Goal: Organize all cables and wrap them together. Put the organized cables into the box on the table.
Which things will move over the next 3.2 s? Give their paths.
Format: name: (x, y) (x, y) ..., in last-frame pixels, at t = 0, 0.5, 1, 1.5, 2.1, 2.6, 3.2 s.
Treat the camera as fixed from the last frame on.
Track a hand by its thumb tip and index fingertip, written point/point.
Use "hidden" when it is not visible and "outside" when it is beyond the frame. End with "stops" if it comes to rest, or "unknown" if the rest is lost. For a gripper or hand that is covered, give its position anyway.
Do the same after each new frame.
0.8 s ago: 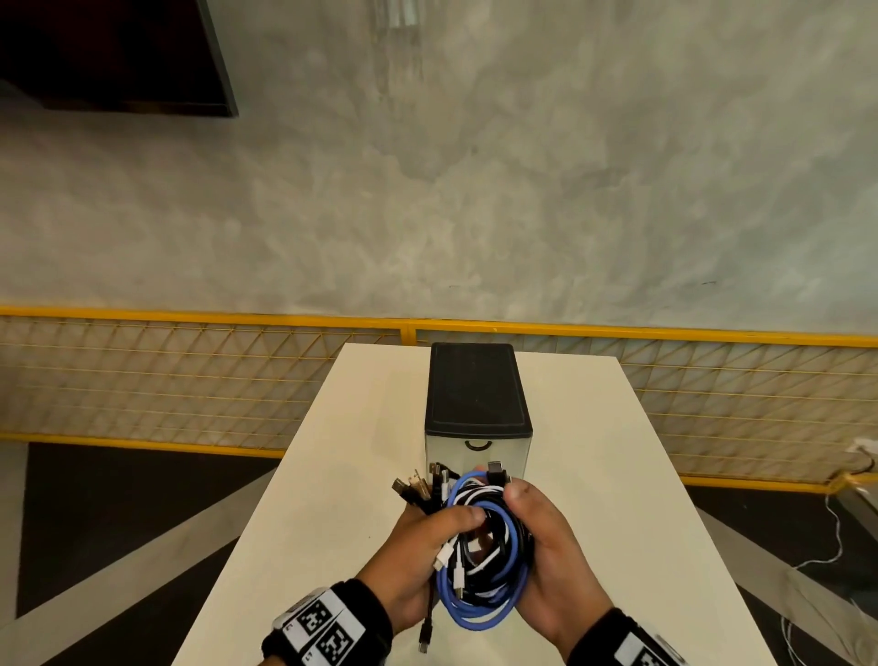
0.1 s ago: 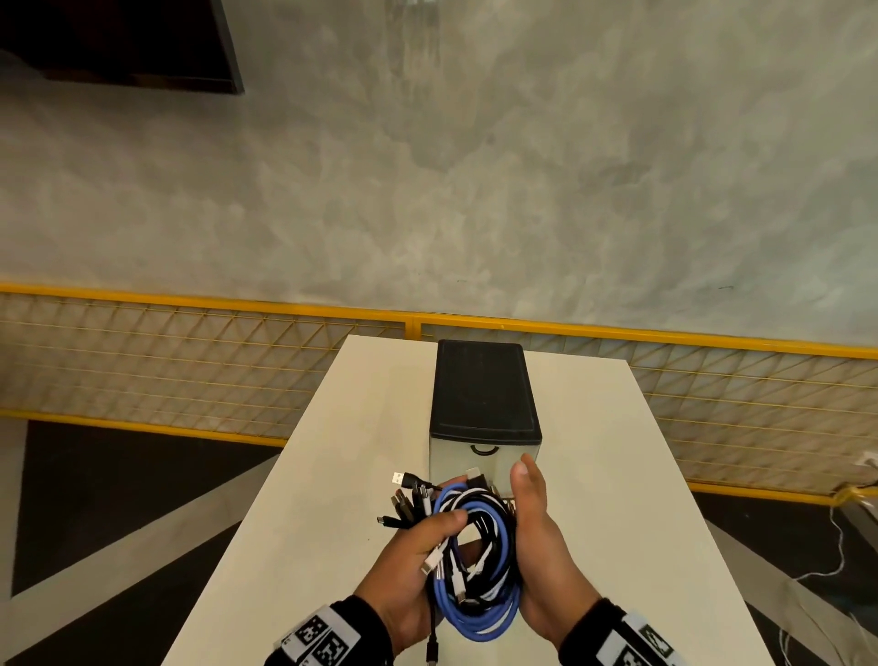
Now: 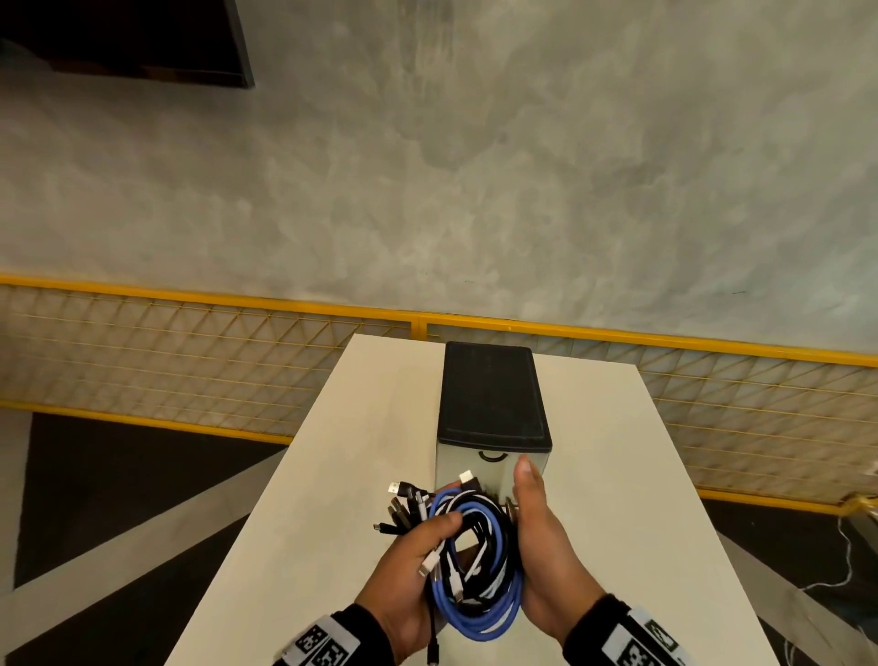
bundle of coiled blue, black and white cables: (473, 562) (431, 510) (442, 506) (471, 529) (441, 513) (415, 516) (431, 503)
translucent plastic drawer with black handle: (491, 463) (491, 463) (491, 463) (491, 463) (491, 463) (491, 457) (500, 490)
left hand: (467, 523)/(491, 514) (430, 495)/(452, 482) (444, 499)/(465, 479) (474, 519)/(488, 488) (438, 494)/(452, 474) (412, 492)/(423, 476) (428, 482)/(447, 476)
right hand: (512, 462)/(492, 465) (464, 416)/(474, 412) (468, 413)/(491, 413) (470, 440)/(481, 445) (467, 462)/(469, 459) (482, 496)/(490, 456) (478, 571)/(489, 536)

